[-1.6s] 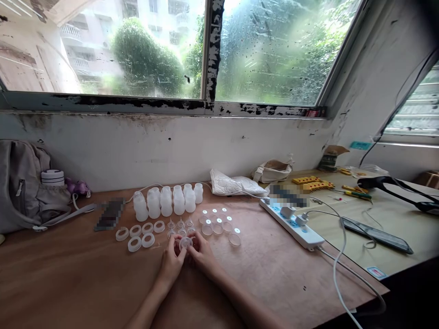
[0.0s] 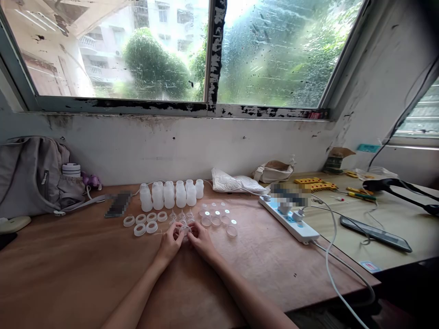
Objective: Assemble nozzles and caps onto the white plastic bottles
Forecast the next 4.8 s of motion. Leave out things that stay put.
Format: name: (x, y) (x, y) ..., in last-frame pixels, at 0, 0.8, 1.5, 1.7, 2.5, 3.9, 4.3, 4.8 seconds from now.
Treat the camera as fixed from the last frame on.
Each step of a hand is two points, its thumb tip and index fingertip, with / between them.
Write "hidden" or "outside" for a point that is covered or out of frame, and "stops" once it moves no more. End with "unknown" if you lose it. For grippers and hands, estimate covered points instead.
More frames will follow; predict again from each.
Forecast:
clear silicone nozzle: (185, 231) (184, 232) (183, 232) (183, 232) (183, 234) (193, 224) (194, 230) (192, 229)
white plastic bottle: (181, 196) (181, 196) (181, 196) (181, 196) (181, 196) (181, 196) (181, 196) (174, 206)
left hand: (185, 231)/(185, 229) (184, 236)/(185, 231) (183, 229)/(183, 232) (182, 230)/(183, 232) (178, 231)/(180, 227) (175, 217)/(176, 214) (184, 194)/(184, 190) (172, 203)/(172, 202)
right hand: (187, 232)/(186, 230) (188, 236)/(187, 232) (186, 232)/(188, 234) (185, 231)/(187, 233) (184, 229)/(186, 231) (194, 216)/(199, 228) (192, 222)/(199, 232) (193, 222)/(196, 231)

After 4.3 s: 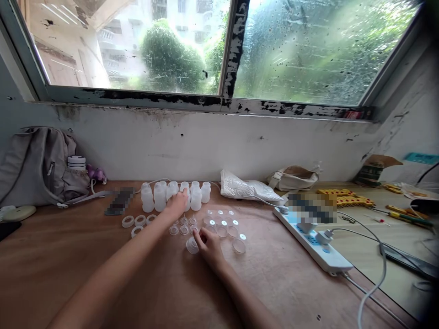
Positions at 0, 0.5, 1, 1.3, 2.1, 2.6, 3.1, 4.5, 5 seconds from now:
white plastic screw ring: (192, 245) (189, 243) (192, 235) (195, 229) (188, 236) (188, 239) (186, 236) (186, 237) (194, 249)
clear silicone nozzle: (195, 240) (193, 239) (196, 232) (200, 228) (193, 234) (193, 236) (191, 233) (192, 234) (197, 243)
white plastic bottle: (185, 199) (175, 212) (169, 240) (173, 235) (173, 243) (172, 245) (171, 244) (174, 244) (182, 276)
left hand: (188, 197)/(188, 193) (172, 210)/(172, 207) (171, 243)/(168, 220) (178, 243)/(174, 224) (176, 252)/(177, 231) (176, 254)/(178, 232) (176, 254)/(177, 233) (178, 254)/(178, 232) (189, 288)/(196, 274)
right hand: (194, 231)/(200, 244) (195, 232)/(198, 242) (198, 228)/(200, 237) (205, 223)/(204, 230) (197, 229)/(196, 234) (196, 229)/(198, 239) (195, 230)/(196, 236) (185, 243)/(186, 229) (184, 248)/(182, 245)

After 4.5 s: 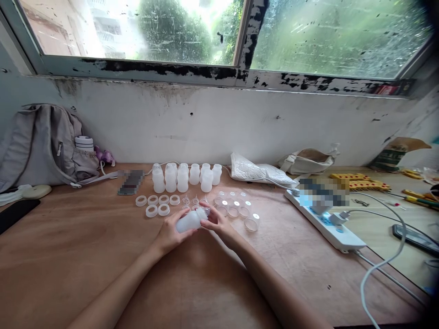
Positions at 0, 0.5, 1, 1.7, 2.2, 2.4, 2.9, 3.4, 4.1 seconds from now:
white plastic screw ring: (202, 215) (212, 225) (209, 221) (201, 214) (200, 216) (203, 222) (209, 234) (209, 232) (204, 185)
clear silicone nozzle: (207, 212) (215, 220) (213, 217) (206, 210) (206, 214) (208, 221) (215, 233) (214, 231) (211, 181)
white plastic bottle: (189, 221) (201, 249) (201, 233) (191, 220) (189, 222) (190, 225) (196, 238) (196, 236) (195, 191)
clear plastic cap: (252, 223) (252, 223) (252, 223) (250, 222) (210, 214) (210, 221) (216, 233) (214, 231) (211, 181)
left hand: (194, 231)/(192, 211) (208, 260)/(213, 248) (203, 241)/(201, 231) (195, 228)/(190, 211) (193, 230)/(191, 211) (195, 235)/(193, 213) (201, 247)/(201, 224) (201, 244)/(201, 223) (171, 207)/(165, 194)
right hand: (202, 220)/(200, 208) (202, 224)/(199, 222) (201, 214)/(202, 217) (249, 222)/(243, 215) (210, 211)/(207, 209) (211, 215)/(208, 215) (218, 215)/(214, 230) (218, 215)/(213, 227) (211, 182)/(213, 174)

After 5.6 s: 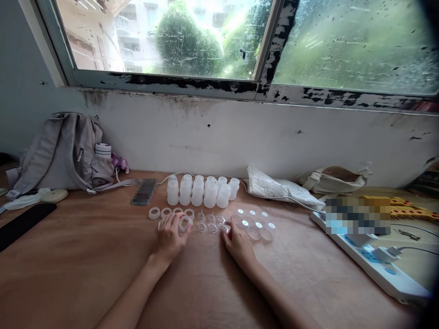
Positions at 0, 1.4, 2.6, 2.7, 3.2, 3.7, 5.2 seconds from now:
white plastic screw ring: (185, 224) (210, 245) (209, 246) (209, 246) (208, 243) (209, 247) (207, 241)
clear silicone nozzle: (224, 228) (213, 243) (209, 243) (209, 243) (209, 241) (210, 244) (208, 239)
left hand: (189, 225)/(187, 217) (212, 253)/(212, 236) (208, 241)/(209, 243) (208, 240)/(208, 244) (207, 236)/(206, 241) (208, 238)/(206, 243) (206, 239)/(206, 236)
right hand: (225, 229)/(224, 222) (215, 241)/(210, 235) (210, 240)/(207, 243) (209, 240)/(207, 244) (209, 236)/(207, 240) (208, 238)/(211, 246) (210, 241)/(207, 240)

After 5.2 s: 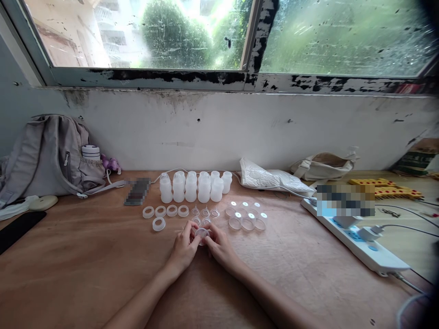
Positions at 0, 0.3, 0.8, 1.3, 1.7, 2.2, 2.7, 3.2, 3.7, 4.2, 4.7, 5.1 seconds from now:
white plastic screw ring: (202, 236) (202, 237) (199, 235) (194, 236) (193, 243) (192, 239) (192, 236) (193, 235) (184, 225) (186, 228) (187, 232) (187, 228)
clear silicone nozzle: (202, 234) (202, 235) (202, 234) (200, 236) (199, 241) (196, 236) (194, 234) (195, 233) (180, 225) (182, 226) (183, 229) (182, 225)
white plastic bottle: (216, 190) (216, 190) (216, 190) (216, 190) (216, 190) (216, 191) (216, 191) (217, 192) (205, 228) (199, 238) (201, 241) (202, 237)
left hand: (200, 234)/(200, 232) (201, 232)/(201, 232) (197, 228)/(199, 229) (203, 236)/(199, 232) (198, 246)/(200, 237) (195, 240)/(197, 231) (194, 239)/(197, 231) (194, 238)/(196, 230) (181, 219)/(183, 221) (188, 223)/(188, 223) (192, 230)/(189, 225) (193, 229)/(190, 220)
right hand: (204, 236)/(200, 235) (203, 233)/(200, 235) (205, 228)/(202, 229) (204, 231)/(205, 236) (201, 237)/(204, 241) (216, 190)/(225, 182) (214, 191)/(223, 187) (213, 191)/(222, 187) (202, 232)/(208, 215) (200, 246)/(193, 222) (201, 250)/(193, 228) (197, 249)/(198, 226)

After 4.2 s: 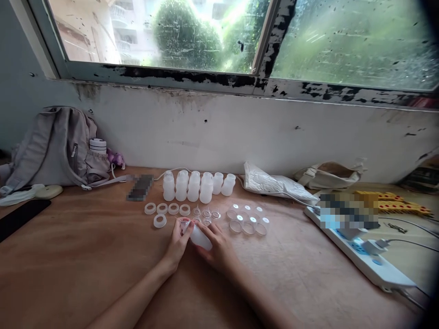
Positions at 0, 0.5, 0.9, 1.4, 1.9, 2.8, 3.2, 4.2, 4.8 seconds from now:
white plastic screw ring: (187, 227) (189, 231) (189, 226) (189, 223) (190, 224) (190, 228) (190, 227) (184, 231) (182, 239)
clear silicone nozzle: (184, 224) (185, 227) (185, 223) (183, 219) (185, 220) (184, 223) (185, 222) (178, 221) (176, 228)
white plastic bottle: (200, 238) (202, 241) (203, 237) (204, 234) (204, 242) (204, 245) (204, 244) (198, 250) (197, 269)
left hand: (191, 221)/(190, 222) (193, 229)/(191, 224) (195, 228)/(193, 219) (193, 228)/(189, 211) (189, 223)/(191, 213) (188, 221)/(187, 213) (187, 221)/(187, 211) (193, 227)/(192, 221) (193, 242)/(192, 241)
right hand: (200, 246)/(195, 222) (201, 250)/(194, 227) (198, 248)/(200, 226) (200, 240)/(202, 226) (198, 239)/(198, 232) (197, 240)/(198, 233) (197, 239)/(198, 233) (190, 255)/(192, 236) (194, 267)/(184, 270)

